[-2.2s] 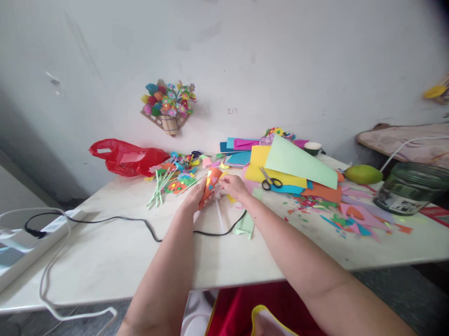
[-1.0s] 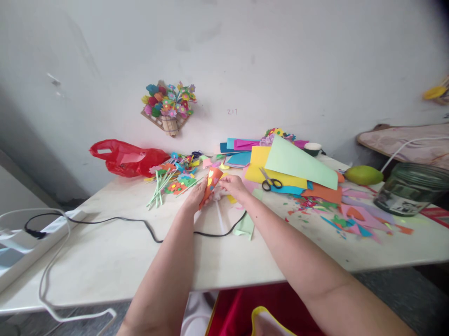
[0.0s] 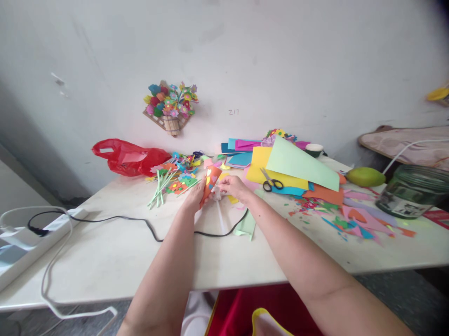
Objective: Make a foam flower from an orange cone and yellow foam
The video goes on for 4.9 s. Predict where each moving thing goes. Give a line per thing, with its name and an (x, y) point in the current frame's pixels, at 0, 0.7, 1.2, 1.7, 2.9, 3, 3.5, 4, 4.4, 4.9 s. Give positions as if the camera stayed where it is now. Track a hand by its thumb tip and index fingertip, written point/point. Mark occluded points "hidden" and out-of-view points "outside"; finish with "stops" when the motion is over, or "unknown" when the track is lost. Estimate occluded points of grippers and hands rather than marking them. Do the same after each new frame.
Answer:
orange foam cone with hearts: (210, 181) (204, 178) (204, 176) (197, 172) (184, 169) (185, 169) (190, 168) (198, 170) (203, 173) (212, 173)
white hot glue gun: (218, 193) (218, 193) (218, 193) (221, 191) (231, 175) (230, 176) (213, 182) (209, 181) (213, 185) (219, 191)
left hand: (206, 176)/(210, 188) (202, 173)/(208, 185) (205, 175)/(207, 182) (203, 173)/(201, 179) (182, 170)/(189, 178) (184, 169)/(189, 177) (190, 169)/(191, 178) (196, 170)/(199, 180) (202, 172)/(206, 181) (212, 175)/(214, 182)
right hand: (218, 187)/(220, 188) (232, 176)/(229, 177) (230, 177)/(229, 178) (231, 190)/(232, 186) (235, 182)/(236, 177) (233, 183)/(234, 179) (222, 189)/(221, 185) (215, 191)/(215, 188) (218, 184)/(222, 184) (242, 197)/(234, 187)

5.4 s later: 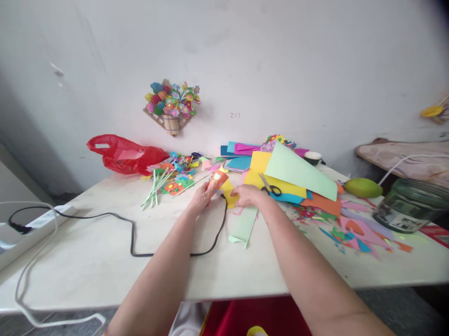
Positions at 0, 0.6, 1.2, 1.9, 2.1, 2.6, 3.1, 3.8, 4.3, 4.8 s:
orange foam cone with hearts: (217, 181) (216, 182) (215, 180) (215, 180) (215, 180) (212, 177) (210, 176) (204, 174) (198, 172) (217, 174)
yellow foam strip: (229, 193) (229, 193) (229, 193) (229, 193) (229, 191) (230, 189) (228, 184) (240, 174) (238, 186) (245, 193)
left hand: (217, 181)/(217, 190) (216, 181)/(216, 187) (214, 179)/(216, 188) (215, 179)/(217, 186) (215, 179)/(216, 185) (211, 177)/(214, 187) (208, 175)/(213, 184) (215, 182)/(213, 186) (213, 180)/(211, 179) (227, 190)/(225, 186)
right hand: (238, 204)/(230, 196) (239, 199)/(233, 199) (244, 193)/(241, 192) (234, 199)/(241, 191) (232, 200)/(237, 193) (239, 195)/(236, 191) (239, 186)/(237, 177) (249, 172)/(247, 167) (245, 181)/(242, 179) (250, 178)/(246, 171)

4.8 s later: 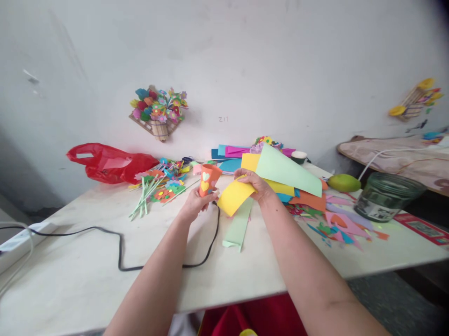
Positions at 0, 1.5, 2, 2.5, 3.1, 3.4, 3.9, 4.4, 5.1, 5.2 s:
orange foam cone with hearts: (208, 179) (209, 181) (208, 181) (209, 181) (205, 179) (204, 179) (209, 180) (213, 179) (220, 182) (219, 182)
yellow foam strip: (235, 196) (240, 214) (236, 217) (234, 214) (243, 188) (245, 175) (274, 163) (284, 163) (304, 177) (304, 176)
light green paper strip: (238, 226) (238, 226) (238, 226) (229, 230) (237, 206) (238, 191) (267, 165) (278, 177) hidden hidden
pink foam scrap: (232, 210) (232, 210) (232, 210) (234, 188) (244, 166) (241, 156) (279, 145) (313, 154) (311, 167) (310, 167)
left hand: (218, 194)/(216, 190) (221, 192)/(217, 195) (219, 190)/(216, 198) (219, 190)/(216, 200) (216, 187)/(215, 191) (216, 186)/(216, 191) (219, 189)/(219, 195) (223, 189)/(222, 195) (215, 179)/(227, 190) (214, 179)/(226, 189)
right hand: (240, 181)/(236, 175) (241, 196)/(242, 190) (237, 206)/(239, 198) (240, 200)/(238, 196) (247, 173)/(247, 176) (251, 159)/(251, 160) (286, 152)/(284, 152) (291, 156)/(287, 154) (277, 172)/(279, 164) (276, 172)/(279, 164)

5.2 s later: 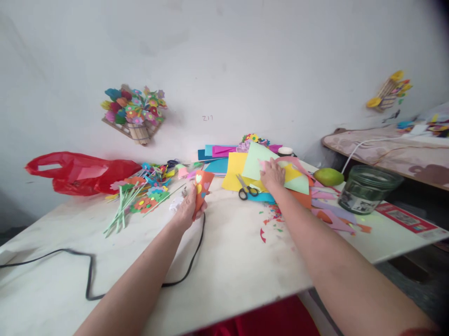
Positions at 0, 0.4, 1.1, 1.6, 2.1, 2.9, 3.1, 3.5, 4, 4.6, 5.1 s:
orange foam cone with hearts: (201, 187) (202, 184) (183, 187) (186, 189) (169, 184) (179, 187) (180, 184) (180, 178) (182, 176) (176, 175) (175, 174)
yellow foam strip: (290, 174) (278, 178) stops
pink foam scrap: (295, 163) (288, 163) (283, 163) stops
left hand: (194, 185)/(210, 193) (193, 182)/(209, 190) (174, 186)/(193, 191) (180, 189)/(193, 193) (162, 185)/(172, 196) (172, 186)/(180, 205) (173, 182)/(183, 200) (175, 177)/(181, 192) (175, 175)/(182, 193) (170, 174)/(177, 186) (169, 172)/(177, 184)
right hand: (263, 171)/(265, 162) (262, 174)/(258, 169) (225, 188)/(224, 187) (230, 191)/(228, 192) unknown

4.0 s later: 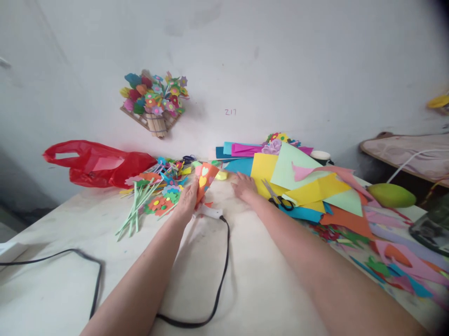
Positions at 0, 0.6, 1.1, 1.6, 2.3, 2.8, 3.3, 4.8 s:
orange foam cone with hearts: (205, 179) (197, 177) (197, 176) (201, 176) (201, 176) (201, 177) (201, 176) (186, 182)
small red and yellow foam piece: hidden (234, 166) (227, 171) stops
left hand: (197, 177)/(203, 199) (190, 175)/(197, 189) (190, 173)/(197, 186) (194, 174)/(199, 191) (193, 175)/(198, 194) (194, 175)/(197, 191) (194, 175)/(198, 194) (192, 189)/(182, 196)
right hand: (233, 182)/(235, 176) (243, 171)/(239, 173) (235, 177)/(233, 176) (235, 176)/(231, 173) (237, 174)/(233, 172) (237, 173)/(233, 172) (236, 175)/(227, 168) (237, 175)/(232, 174)

